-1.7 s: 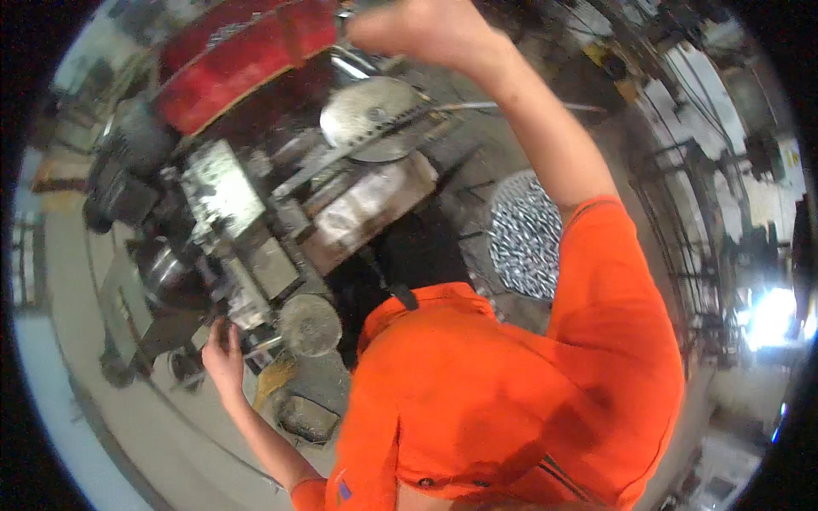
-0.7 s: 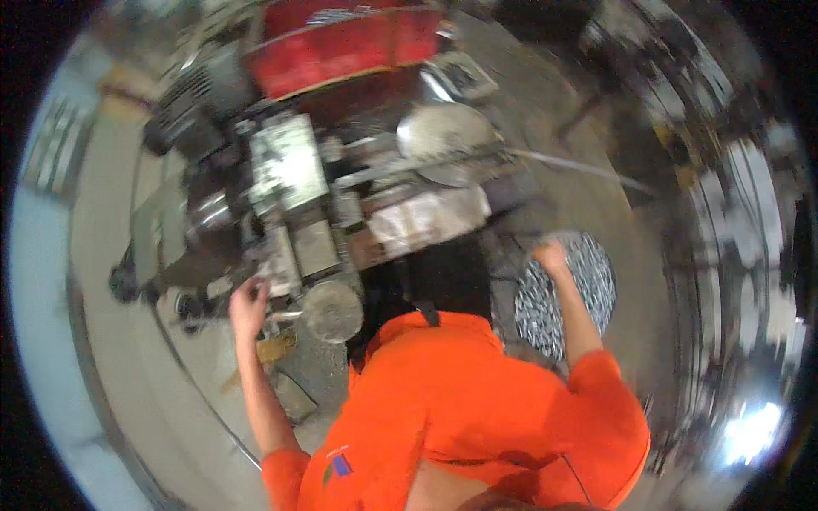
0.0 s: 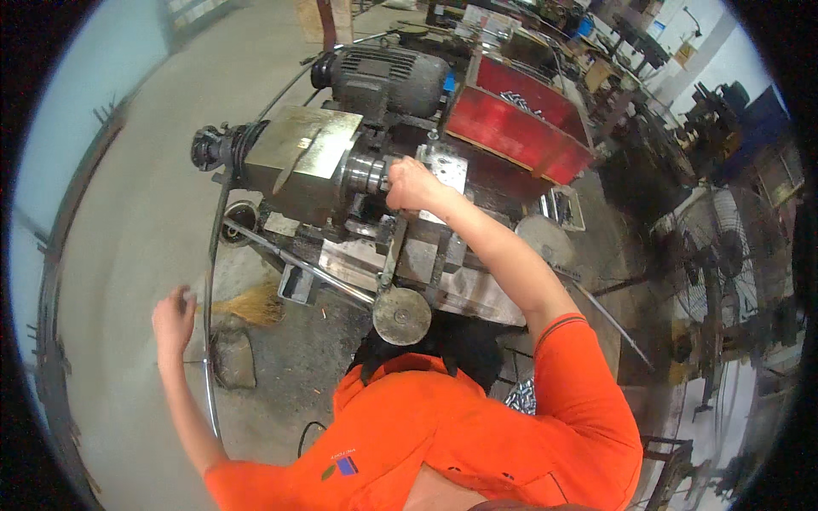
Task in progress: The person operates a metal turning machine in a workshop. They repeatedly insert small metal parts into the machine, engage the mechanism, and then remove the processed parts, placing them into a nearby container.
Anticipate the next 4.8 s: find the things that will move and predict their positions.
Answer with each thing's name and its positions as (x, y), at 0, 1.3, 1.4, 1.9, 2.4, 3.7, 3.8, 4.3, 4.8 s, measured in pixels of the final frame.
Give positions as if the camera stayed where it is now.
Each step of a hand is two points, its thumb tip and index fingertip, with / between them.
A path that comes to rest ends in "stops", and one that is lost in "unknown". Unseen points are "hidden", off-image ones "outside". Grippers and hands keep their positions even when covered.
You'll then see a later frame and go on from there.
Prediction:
long curved steel clamping lever: (208, 307) (208, 307) (208, 307) (208, 307) (208, 307) (208, 307) (208, 307) (208, 307) (183, 258)
steel feed lever on large disc: (611, 319) (611, 319) (611, 319) (610, 330) (544, 345) (615, 324) stops
short steel lever on small disc: (300, 263) (300, 263) (300, 263) (300, 263) (279, 267) (293, 267) stops
left hand: (192, 299)/(186, 289) (270, 288)/(260, 285) (293, 292)/(285, 284) (255, 253)/(250, 253) (258, 238)/(256, 236) (291, 283)/(276, 286) (304, 289)/(289, 290) (276, 297)/(271, 293) (173, 312)/(161, 312)
right hand: (399, 194)/(397, 188) (469, 232)/(466, 214) (515, 257)/(514, 245) (603, 333)/(608, 331) (529, 383)/(534, 382) (532, 353)/(541, 339) (528, 347)/(534, 335) (498, 246)/(498, 223) (385, 199)/(387, 191)

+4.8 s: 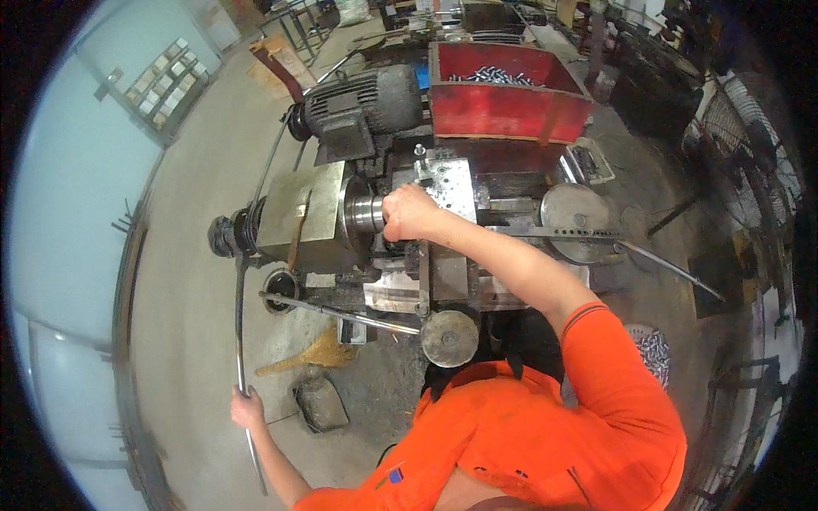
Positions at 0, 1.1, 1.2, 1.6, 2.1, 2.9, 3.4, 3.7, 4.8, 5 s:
long curved steel clamping lever: (239, 339) (265, 319) (265, 319) (265, 319) (265, 319) (265, 319) (265, 319) (265, 319) (224, 328) (235, 335)
small cylindrical metal part: hidden hidden hidden hidden (599, 342) (454, 286) (443, 290) (399, 207) (396, 208) (391, 212)
left hand: (246, 385)/(236, 388) (312, 326)/(301, 314) (327, 316)/(318, 301) (374, 294)/(369, 294) (370, 292)/(363, 291) (454, 291)/(463, 302) (441, 299)/(435, 303) (279, 333)/(269, 324) (222, 365)/(216, 363) (305, 336)/(300, 335)
right hand: (398, 229)/(398, 220) (505, 146)/(492, 109) (512, 161)/(499, 125) (627, 339)/(631, 339) (601, 341)/(605, 338) (479, 324)/(473, 313) (466, 325)/(447, 307) (418, 235)/(413, 224) (407, 218)/(399, 217) (440, 239)/(427, 220)

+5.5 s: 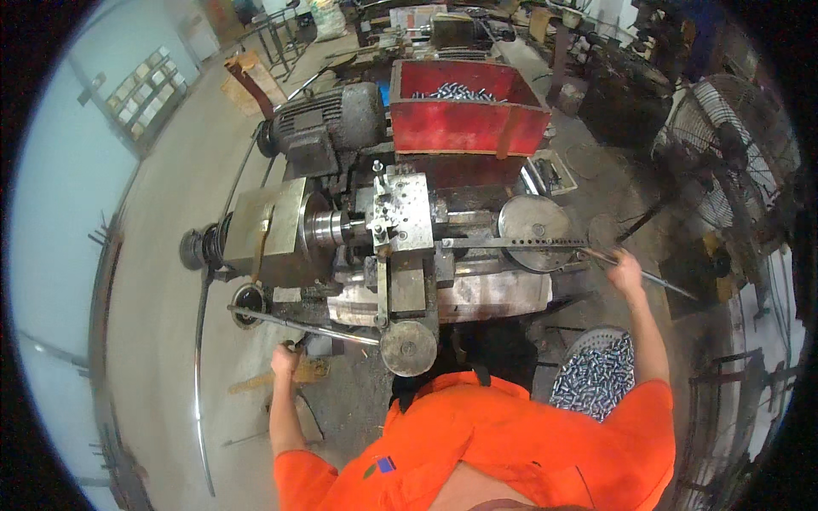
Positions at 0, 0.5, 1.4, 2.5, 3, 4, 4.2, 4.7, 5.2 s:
long curved steel clamping lever: (199, 345) (199, 345) (199, 345) (199, 345) (199, 345) (232, 344) (236, 344) stops
steel feed lever on large disc: (642, 272) (596, 310) (609, 303) (639, 272) stops
small cylindrical metal part: (355, 226) (355, 226) (355, 226) (355, 226) (350, 223) (349, 224) (390, 174) hidden hidden
left hand: (298, 346)/(289, 342) (271, 304)/(277, 309) (269, 310)/(276, 315) (322, 349)/(307, 345) (203, 367)/(199, 362) (245, 408)/(251, 419) (260, 407)/(257, 416) (334, 304)/(329, 294) (333, 302)/(329, 304)
right hand: (613, 270)/(614, 251) (606, 343)/(614, 336) (619, 322)/(628, 306) (557, 293)/(557, 277) (364, 239)/(360, 227) (361, 243)/(361, 234) (392, 193)/(397, 185) (547, 116)/(531, 77) (597, 351)/(598, 357)

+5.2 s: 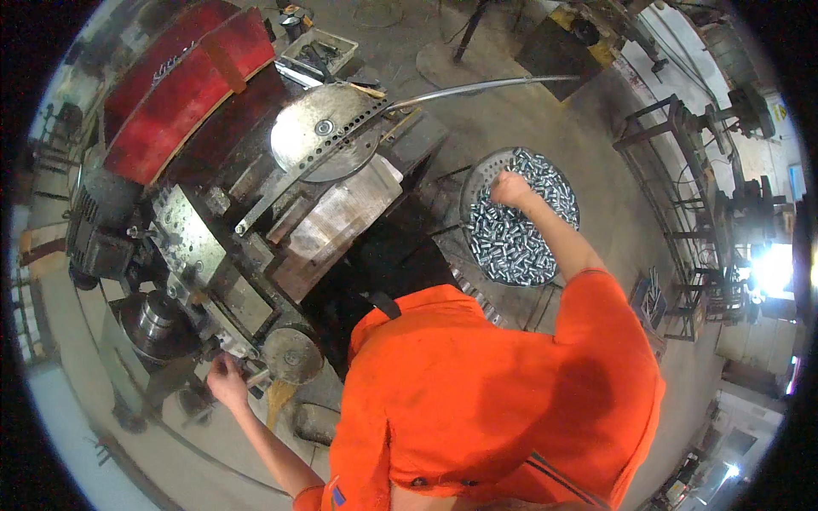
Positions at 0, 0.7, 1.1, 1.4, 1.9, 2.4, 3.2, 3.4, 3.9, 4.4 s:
long curved steel clamping lever: (204, 454) (204, 454) (204, 454) (204, 454) (204, 454) (244, 462) (209, 467) (216, 466) stops
steel feed lever on large disc: (486, 86) (486, 86) (486, 86) (486, 86) (486, 86) (486, 86) (486, 86) (486, 86) (483, 84) (470, 127)
short steel lever on small disc: (253, 379) (253, 379) (253, 379) (253, 379) (253, 379) (253, 379) (253, 379) (253, 379) (253, 379) (235, 384)
small cylindrical metal part: hidden (486, 179) (291, 274) (261, 305) (212, 305) (175, 276) (174, 282) stops
left hand: (226, 354)/(227, 357) (222, 353)/(223, 355) (240, 313)/(264, 309) (235, 329)/(259, 321) (213, 363)/(207, 354) (278, 486)/(286, 485) (236, 489)/(232, 491) (234, 419)/(232, 422) (255, 387)/(248, 386) (200, 400)/(209, 394)
right hand: (495, 184)/(501, 188) (487, 188)/(486, 181) (337, 293)/(296, 299) (292, 334)/(259, 334) (237, 340)/(224, 333) (186, 290)/(180, 287) (190, 295)/(175, 295) (218, 254)/(192, 248) (448, 107)/(439, 81) (497, 142)/(501, 130)

